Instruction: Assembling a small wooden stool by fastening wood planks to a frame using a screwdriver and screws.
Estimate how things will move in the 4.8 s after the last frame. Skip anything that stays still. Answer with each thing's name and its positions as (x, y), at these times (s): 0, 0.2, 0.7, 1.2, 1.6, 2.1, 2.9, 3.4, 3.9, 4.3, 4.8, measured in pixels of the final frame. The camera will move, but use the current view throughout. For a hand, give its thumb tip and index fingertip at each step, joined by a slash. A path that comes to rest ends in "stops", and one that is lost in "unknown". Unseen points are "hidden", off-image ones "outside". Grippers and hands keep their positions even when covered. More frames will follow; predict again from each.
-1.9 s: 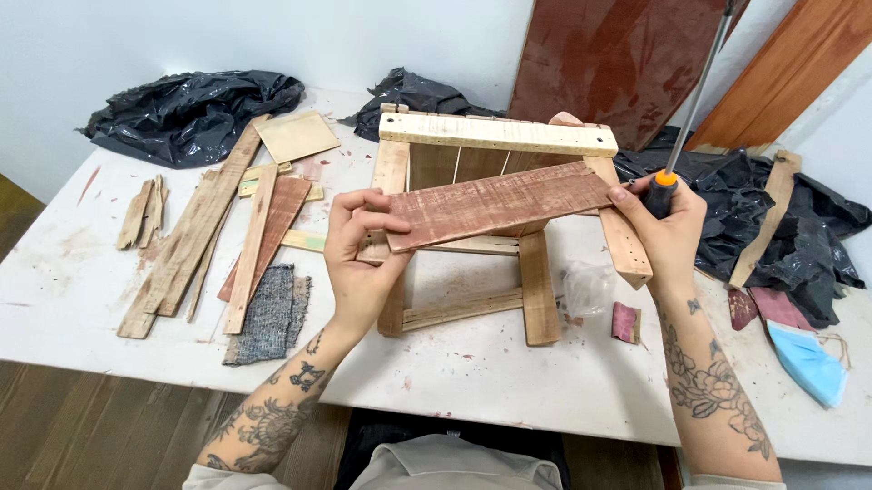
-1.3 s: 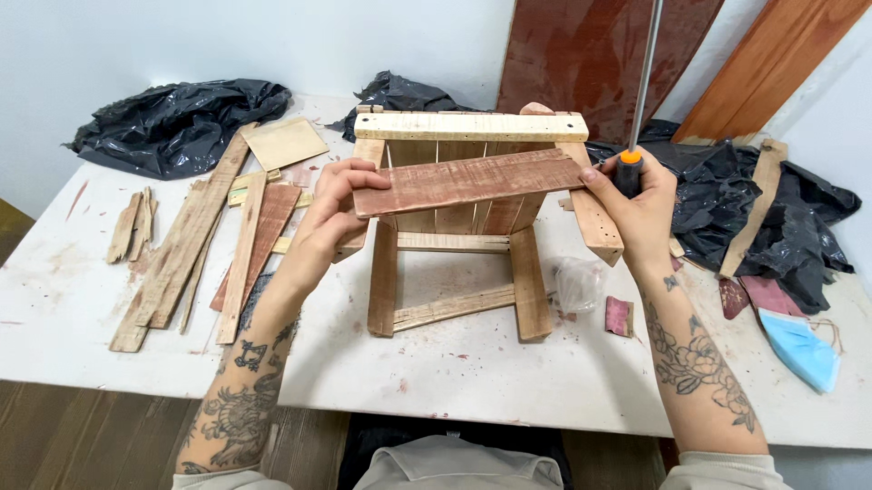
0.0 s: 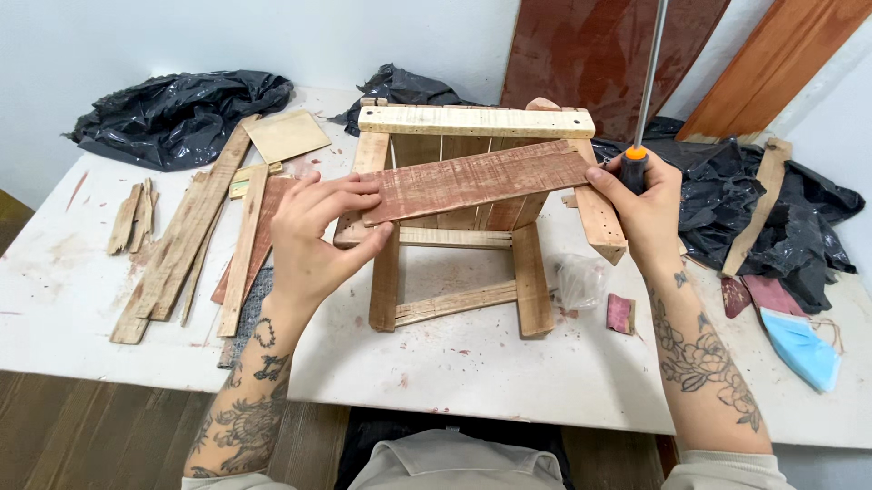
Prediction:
small wooden stool: (471, 207) (470, 207) (469, 207) (477, 148) (459, 166) (460, 171) stops
reddish-brown wooden plank: (477, 181) (478, 179) (478, 177) (476, 197) (460, 246) (463, 253) (457, 256) (455, 257) (464, 257) (463, 280) (471, 277)
black and orange screwdriver: (640, 131) (645, 133) (629, 146) (628, 115) (581, 186) (568, 208) (573, 214) (571, 216) (573, 217) (575, 239) (571, 254)
black screw: (602, 169) (600, 167) (600, 168) hidden hidden hidden hidden hidden hidden (524, 291) hidden
left hand: (392, 229)/(381, 206) (390, 244)/(380, 199) (386, 185)/(345, 154) (379, 206)/(377, 152) (379, 252)/(373, 194) (374, 264)/(370, 219) (376, 260)/(376, 230) (382, 262)/(360, 261) (395, 268)/(399, 253) (402, 281)/(403, 277) (412, 283)/(411, 280)
right hand: (592, 173)/(607, 171) (602, 171)/(609, 170) (614, 148)/(599, 165) (570, 188)/(589, 160) (539, 244)/(551, 212) (525, 260)/(545, 245) (535, 259)/(556, 259) (532, 261)/(555, 259) (532, 258)/(555, 257) (536, 282)/(561, 273) (524, 290)/(547, 287)

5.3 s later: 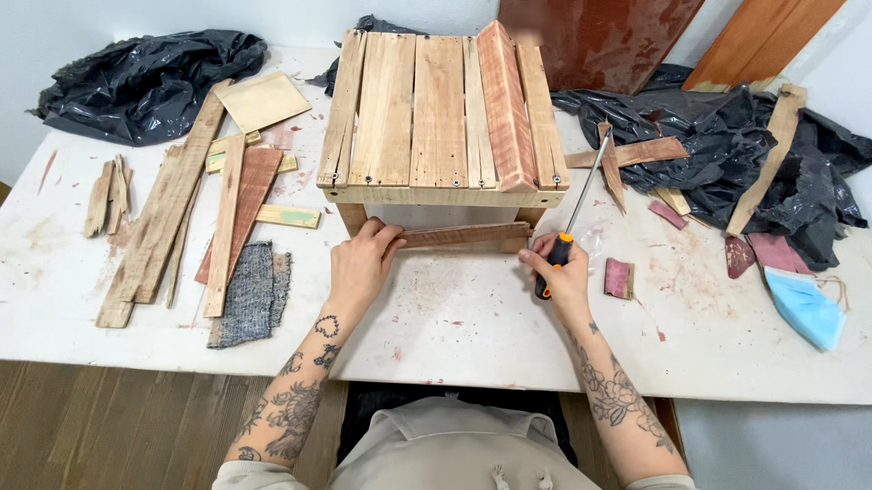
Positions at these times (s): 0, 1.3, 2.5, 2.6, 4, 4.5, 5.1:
reddish-brown wooden plank: (461, 237) (437, 232) (437, 225) (438, 226) (436, 235) (442, 226) (441, 226)
black and orange screwdriver: (571, 222) (561, 223) (546, 235) (547, 236) (560, 245) (581, 220) (579, 218)
left hand: (403, 241)/(399, 236) (356, 241)/(348, 230) (353, 215)/(337, 208) (353, 215)/(337, 208) (354, 234)/(342, 225) (364, 242)/(339, 211) (364, 240)/(341, 208)
right hand: (519, 252)/(539, 257) (507, 250)/(528, 255) (502, 263)/(517, 260) (503, 263)/(518, 260) (512, 263)/(528, 262) (523, 245)/(542, 245) (521, 245)/(547, 242)

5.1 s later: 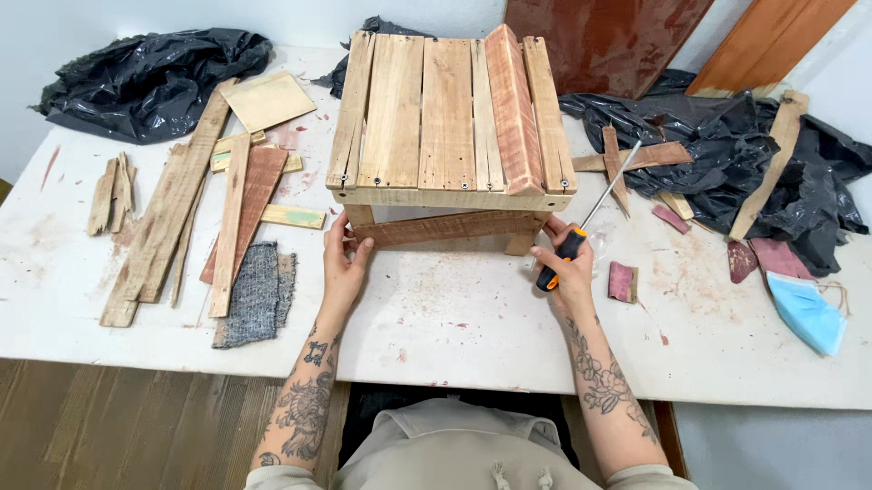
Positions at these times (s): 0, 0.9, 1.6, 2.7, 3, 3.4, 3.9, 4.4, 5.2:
small wooden stool: (450, 139) (450, 139) (452, 114) (433, 198) (436, 195) (445, 192) (446, 191) (460, 196) (451, 191)
reddish-brown wooden plank: (447, 227) (447, 228) (445, 157) (429, 177) (426, 170) (422, 164) (424, 159) (429, 171) (427, 166)
black and orange screwdriver: (586, 220) (582, 222) (629, 112) (613, 130) (610, 146) (616, 107) (616, 98) (629, 112) (723, 104)
black screw: hidden hidden (577, 161) (579, 170) (571, 197) (566, 186) (564, 181) (569, 190) (576, 203)
left hand: (369, 240)/(347, 208) (370, 239)/(352, 204) (331, 187)/(324, 156) (301, 185)/(291, 192) (301, 151)/(298, 154) (294, 142)/(292, 156) (294, 142)/(292, 155) (393, 212)/(323, 96) (574, 245)/(555, 226)
right hand: (527, 247)/(553, 245) (529, 247)/(554, 246) (577, 161)/(592, 161) (585, 165)/(587, 180) (569, 200)/(587, 209) (557, 194)/(589, 177) (558, 195)/(577, 166) (583, 178)/(573, 193) outside/(728, 46)

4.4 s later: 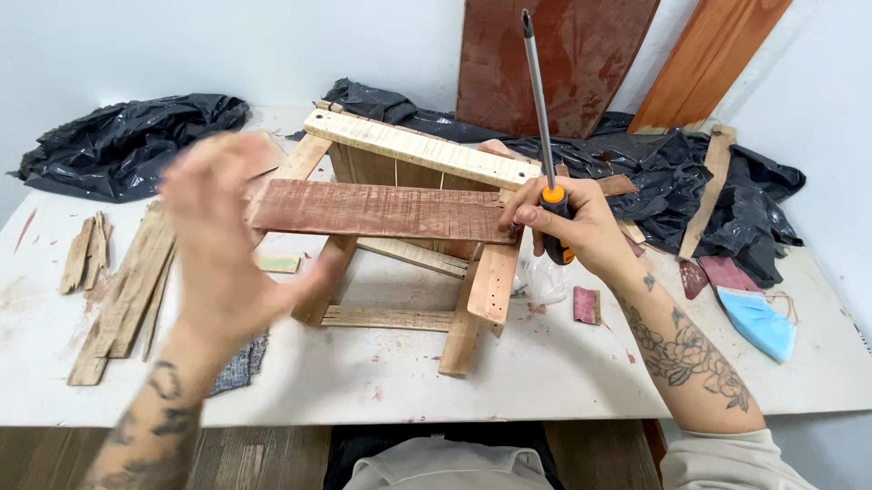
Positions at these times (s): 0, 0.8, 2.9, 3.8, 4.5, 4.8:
small wooden stool: (413, 231) (403, 227) (387, 241) (384, 238) (383, 236) (379, 242)
reddish-brown wooden plank: (383, 211) (381, 206) (371, 214) (370, 216) (371, 215) (369, 223)
black and orange screwdriver: (546, 152) (603, 144) hidden (594, 126) (587, 151) (574, 134)
black screw: (506, 220) (512, 231) (503, 255) (501, 261) (475, 263) (482, 265)
left hand: (345, 247)/(279, 153) (512, 268)/(499, 253) (504, 300)/(487, 276) (506, 317)/(489, 280) (506, 311)/(490, 282) (503, 338)/(489, 286)
right hand: (516, 210)/(511, 223) (601, 67)/(599, 101) unknown

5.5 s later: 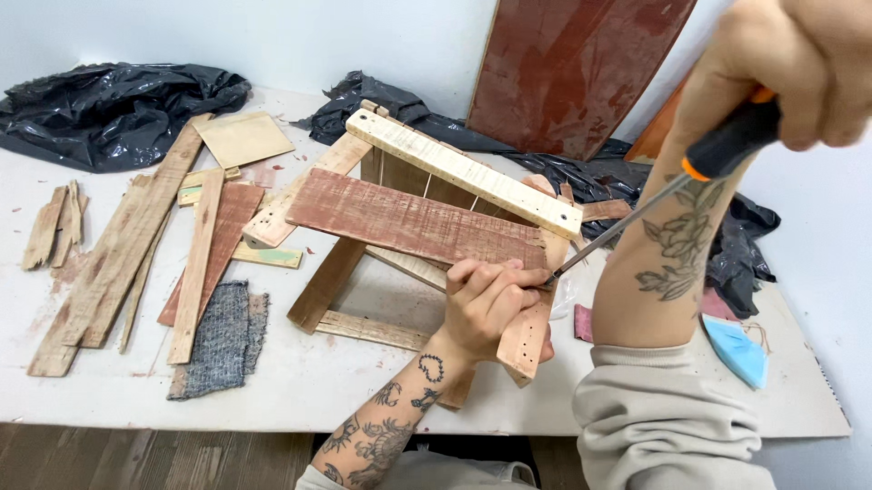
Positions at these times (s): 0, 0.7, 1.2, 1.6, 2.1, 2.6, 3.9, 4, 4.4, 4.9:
small wooden stool: (422, 245) (417, 240) (417, 239) (417, 238) (445, 228) (443, 218) (435, 229) (439, 233) (439, 240) (438, 242)
reddish-brown wooden plank: (416, 226) (415, 222) (416, 222) (418, 233) (436, 211) (430, 186) (509, 244) (513, 250) (514, 269) (515, 270)
black and orange screwdriver: (687, 174) (655, 174) (650, 166) (641, 151) (655, 174) (590, 125) (576, 366) (590, 384) (574, 427) (570, 411)
black screw: (550, 279) (541, 273) (532, 248) (531, 244) (514, 299) (427, 268) (479, 307) (486, 315) (489, 335) (474, 339)
left hand: (554, 353)/(532, 300) (546, 347)/(528, 303) (530, 326)/(517, 301) (525, 342)/(537, 284) (461, 345)/(516, 320) (370, 318)/(359, 273) (446, 262)/(468, 239) (462, 279)/(483, 253) (475, 308)/(505, 277) (462, 311)/(499, 310)
right hand: outside (843, 15)/(786, 50) (834, 56)/(827, 95) (780, 56)/(801, 87) (813, 36)/(735, 44) (748, 36)/(715, 14) (585, 412)/(580, 387) (599, 431)/(599, 403) (600, 457)/(604, 432) (596, 437)/(596, 417)

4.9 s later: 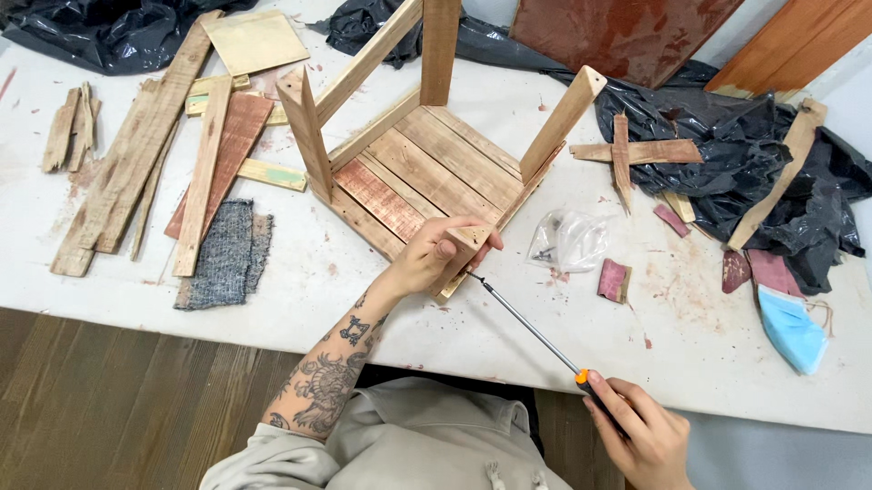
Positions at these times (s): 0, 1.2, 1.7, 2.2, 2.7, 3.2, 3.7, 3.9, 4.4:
reddish-brown wooden plank: (518, 204) (516, 226) (513, 225) (508, 224) stops
black screw: (476, 278) (455, 292) stops
left hand: (444, 246)/(497, 250) (413, 261)/(485, 263) (416, 259)/(488, 256) (449, 313)/(426, 238) (463, 273)/(428, 264) (460, 270)/(418, 271) (461, 267)/(421, 266) (461, 268)/(418, 269) (464, 272)/(420, 273)
right hand: (590, 394)/(594, 374) (588, 385)/(585, 371) (595, 383)/(584, 377) (596, 382)/(582, 375) (578, 384)/(580, 370) (587, 411)/(589, 385) (576, 396)/(571, 371) (583, 395)/(573, 364) (601, 398)/(598, 375)

